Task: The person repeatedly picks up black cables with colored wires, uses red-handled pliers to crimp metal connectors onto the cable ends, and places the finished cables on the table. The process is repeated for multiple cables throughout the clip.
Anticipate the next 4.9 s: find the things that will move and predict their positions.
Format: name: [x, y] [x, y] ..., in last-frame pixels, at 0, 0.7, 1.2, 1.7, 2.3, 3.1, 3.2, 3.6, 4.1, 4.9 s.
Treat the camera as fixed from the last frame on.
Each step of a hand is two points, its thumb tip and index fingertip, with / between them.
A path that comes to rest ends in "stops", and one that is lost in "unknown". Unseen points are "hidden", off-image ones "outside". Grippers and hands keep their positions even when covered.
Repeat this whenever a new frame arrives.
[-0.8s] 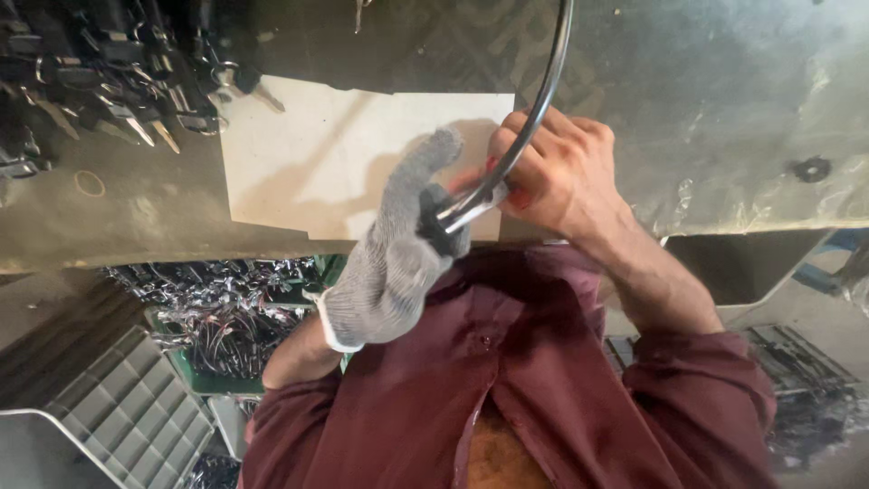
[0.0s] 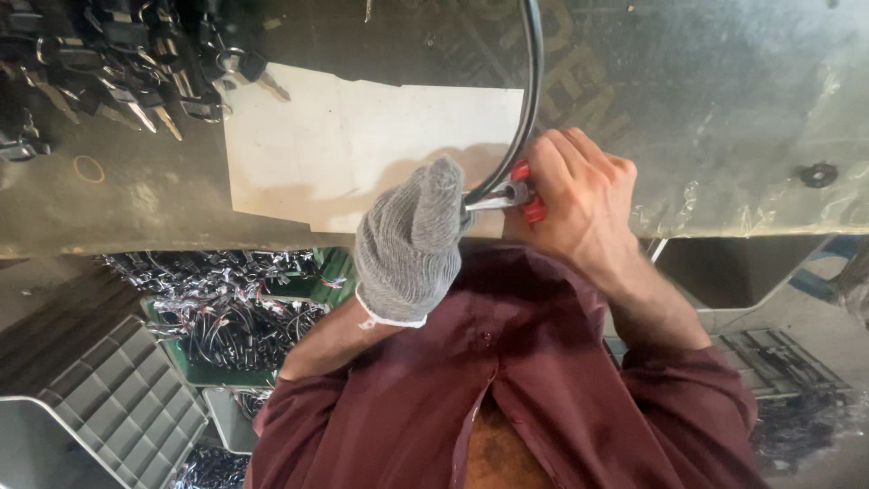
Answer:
red-handled pliers: [519, 194] [518, 210] [499, 155] [536, 103] stops
black cable with ignition switch: [530, 109] [605, 150] [427, 167] hidden hidden hidden hidden hidden hidden hidden
black cable with ignition switch: hidden hidden hidden hidden [495, 180] [615, 271] [637, 287] [452, 94] [299, 210] [287, 122]
left hand: [464, 213]/[452, 164] [489, 278]/[498, 183] [416, 174]/[374, 106] [418, 106]/outside [443, 184]/[455, 166] [559, 297]/[563, 279] [572, 303]/[582, 297] [434, 163]/[465, 174] [481, 202]/[466, 167] [484, 189]/[485, 146]
right hand: [492, 188]/[536, 174] [466, 188]/[503, 173] [472, 155]/[512, 115] unknown

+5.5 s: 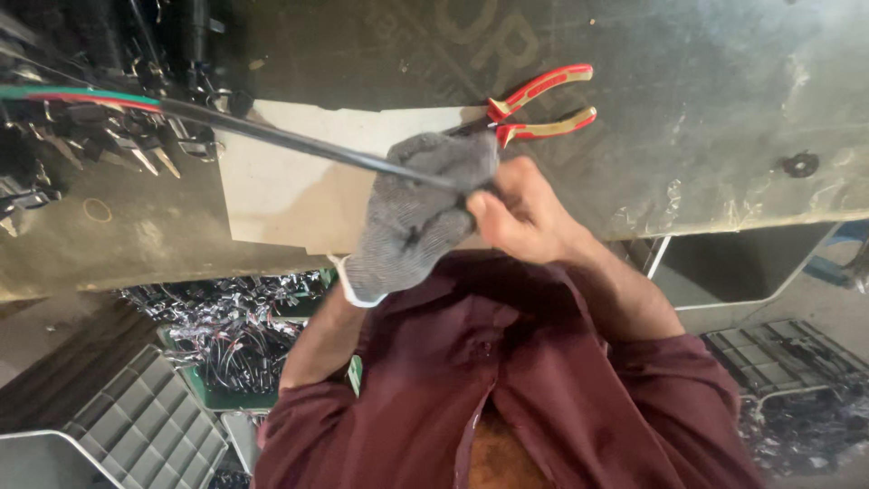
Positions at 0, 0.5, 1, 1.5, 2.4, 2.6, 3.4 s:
red-handled pliers: [506, 121] [506, 121] [502, 120] [511, 174] [507, 197] [517, 206] [508, 204]
black cable with ignition switch: [272, 136] [413, 90] [396, 84] [530, 108] [561, 128] [571, 122] [580, 120]
left hand: [476, 226]/[486, 177] [461, 207]/[468, 198] [414, 181]/[426, 146] [446, 229]/[441, 161] [478, 233]/[430, 171] [469, 228]/[433, 181] [484, 244]/[445, 159]
right hand: [479, 216]/[445, 194] [467, 219]/[443, 186] [507, 167]/[535, 91] [499, 169]/[508, 139] [486, 186]/[510, 178] [507, 200]/[520, 178] [472, 191]/[508, 181]

